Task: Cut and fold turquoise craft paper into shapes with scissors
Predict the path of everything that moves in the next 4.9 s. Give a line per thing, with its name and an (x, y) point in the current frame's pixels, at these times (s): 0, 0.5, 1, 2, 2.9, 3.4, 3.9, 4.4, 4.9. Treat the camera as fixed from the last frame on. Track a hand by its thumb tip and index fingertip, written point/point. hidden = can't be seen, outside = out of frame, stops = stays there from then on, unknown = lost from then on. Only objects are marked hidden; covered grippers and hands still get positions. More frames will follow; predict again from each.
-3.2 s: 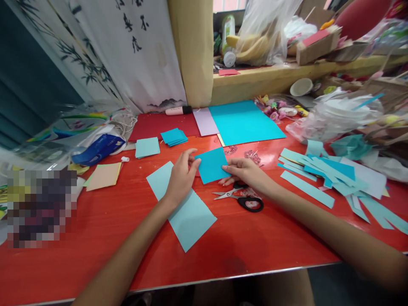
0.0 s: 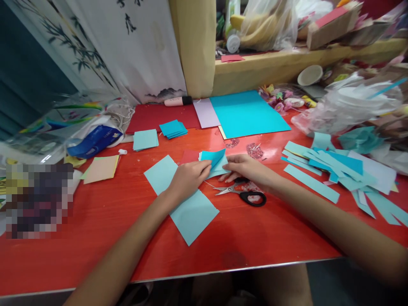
turquoise paper square: (213, 159) (197, 150) (168, 118) hidden hidden hidden hidden hidden hidden
pale blue paper square: (219, 167) (214, 161) (214, 159) (222, 150) hidden hidden hidden hidden hidden
stack of pale blue paper squares: (146, 139) (146, 139) (146, 139) (146, 139) (146, 139) (164, 127) (188, 111) (208, 129) (213, 128)
left hand: (210, 167)/(213, 167) (186, 153)/(185, 155) (161, 129)/(166, 120) (217, 160)/(212, 144) unknown
right hand: (222, 168)/(215, 167) (221, 163)/(217, 164) (223, 163)/(217, 163) (232, 157)/(229, 149) (233, 160)/(227, 146) (230, 162)/(226, 148) (212, 138)/(214, 125) (213, 130)/(210, 122) (219, 124)/(215, 117)

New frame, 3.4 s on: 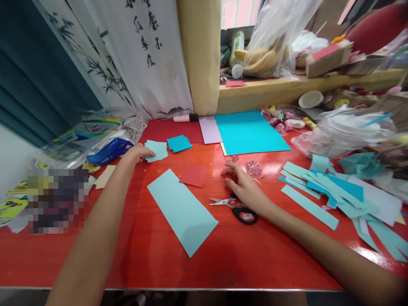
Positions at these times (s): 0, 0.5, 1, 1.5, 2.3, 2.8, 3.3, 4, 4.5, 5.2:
stack of pale blue paper squares: (170, 145) (190, 133) (208, 147) (212, 147) (211, 149) (206, 143) (179, 150) (150, 156) stops
stack of turquoise paper squares: (179, 144) (179, 144) (179, 144) (179, 144) (179, 144) (179, 144) (179, 144) (179, 142) (178, 142) (189, 137)
right hand: (228, 179)/(224, 165) (212, 155)/(215, 143) (214, 147)/(212, 140) (220, 143)/(217, 136) (216, 149)/(218, 137) (214, 149)/(219, 141) (217, 146)/(222, 140) (201, 147)/(199, 141) (180, 132)/(182, 135) (194, 141)/(194, 133)

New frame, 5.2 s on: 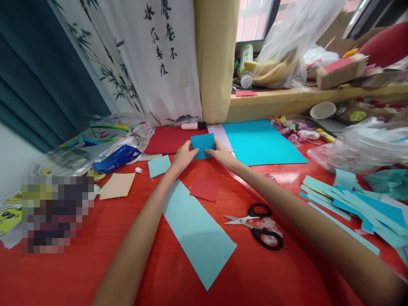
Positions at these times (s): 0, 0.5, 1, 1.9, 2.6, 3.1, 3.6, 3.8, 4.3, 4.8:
stack of turquoise paper squares: (203, 146) (213, 149) (217, 150) (219, 144) (215, 142) stops
yellow curtain: (215, 61) (215, 61) (215, 61) (209, 26) (173, 2) outside outside outside outside outside
small shiny jar: hidden hidden hidden hidden (194, 80) (194, 80) (194, 80) (194, 80) (193, 78) (179, 67)
left hand: (198, 149)/(197, 145) (204, 151)/(207, 136) (203, 150)/(209, 144) (228, 100)/(229, 94) (197, 104)/(193, 99) (198, 104)/(195, 98) (194, 110)/(193, 108) (196, 110)/(193, 110) (199, 88)/(195, 79) (183, 74)/(181, 65)
right hand: (206, 150)/(205, 142) (213, 153)/(216, 142) (213, 156)/(212, 143) (216, 153)/(210, 152) (212, 155)/(209, 154) (209, 161)/(204, 151) (211, 157)/(204, 152) (210, 159)/(204, 157) (211, 158)/(205, 159) (213, 159)/(208, 159)

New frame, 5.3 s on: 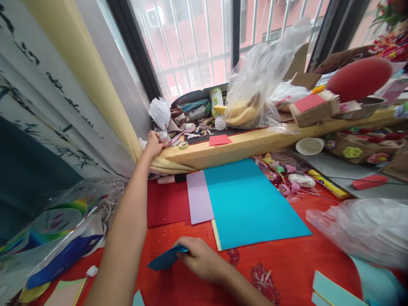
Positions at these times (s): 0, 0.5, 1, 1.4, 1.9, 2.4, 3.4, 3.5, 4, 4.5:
stack of turquoise paper squares: (167, 258) (168, 256) (172, 247) (175, 238) (180, 236) (179, 233) (179, 241) (173, 239) (162, 237) (162, 237)
yellow curtain: (102, 85) (104, 86) (106, 93) (124, 94) stops
small shiny jar: (163, 139) (170, 136) (158, 140) hidden hidden hidden hidden hidden hidden hidden
left hand: (165, 144)/(162, 136) (169, 146)/(173, 141) (168, 148)/(168, 139) (168, 222)/(171, 211) (168, 245)/(162, 225) (175, 245)/(173, 225) (170, 237)/(173, 227) (163, 232)/(168, 226) (155, 231)/(155, 220) unknown
right hand: (180, 254)/(175, 258) (179, 252)/(177, 258) (180, 247)/(180, 251) (180, 239)/(176, 234) (184, 241)/(183, 229) (189, 239)/(187, 232) (185, 235)/(184, 234) (183, 236)/(183, 233) (184, 233)/(185, 228) (192, 252)/(191, 238)

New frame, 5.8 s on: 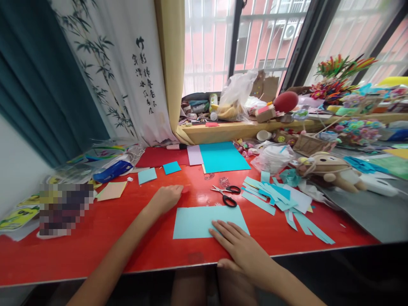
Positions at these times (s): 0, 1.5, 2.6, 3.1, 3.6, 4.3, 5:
long pale blue paper sheet: (210, 222) (200, 226) (200, 186) (201, 182) (202, 184) (200, 187) (198, 188)
red paper square: (184, 190) (181, 227) (188, 192) (188, 188) (189, 189) (188, 194) (178, 192)
left hand: (181, 195)/(184, 193) (179, 237)/(171, 217) (177, 179)/(177, 177) (184, 187)/(177, 189) (187, 192)/(180, 185) (188, 195)/(188, 185) (173, 183)/(178, 183)
right hand: (218, 267)/(209, 231) (222, 224)/(225, 234) (220, 181)/(216, 181) (221, 181)/(217, 180) (220, 182)/(216, 181) stops

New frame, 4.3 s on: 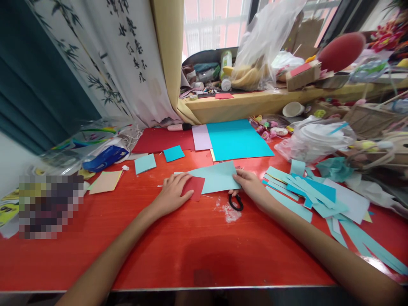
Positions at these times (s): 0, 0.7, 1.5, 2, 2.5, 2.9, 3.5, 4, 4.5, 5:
long pale blue paper sheet: (208, 178) (204, 180) (205, 175) (206, 174) (206, 175) (214, 160) (231, 177) (231, 177) (230, 175) (230, 171)
red paper square: (193, 188) (181, 184) (180, 177) (182, 176) (182, 176) (182, 171) (200, 185) stops
left hand: (192, 190)/(192, 176) (173, 176)/(180, 174) (173, 170)/(174, 173) (177, 172)/(178, 179) (182, 175)/(180, 179) (183, 175)/(178, 177) (201, 190)/(199, 183) stops
right hand: (232, 176)/(226, 175) (232, 176)/(226, 175) (233, 177)/(230, 174) (234, 176)/(230, 174) (235, 176)/(232, 174) (241, 167)/(229, 177) (212, 191)/(212, 207) (212, 193)/(212, 206) (213, 193)/(213, 204) (219, 183)/(221, 202)

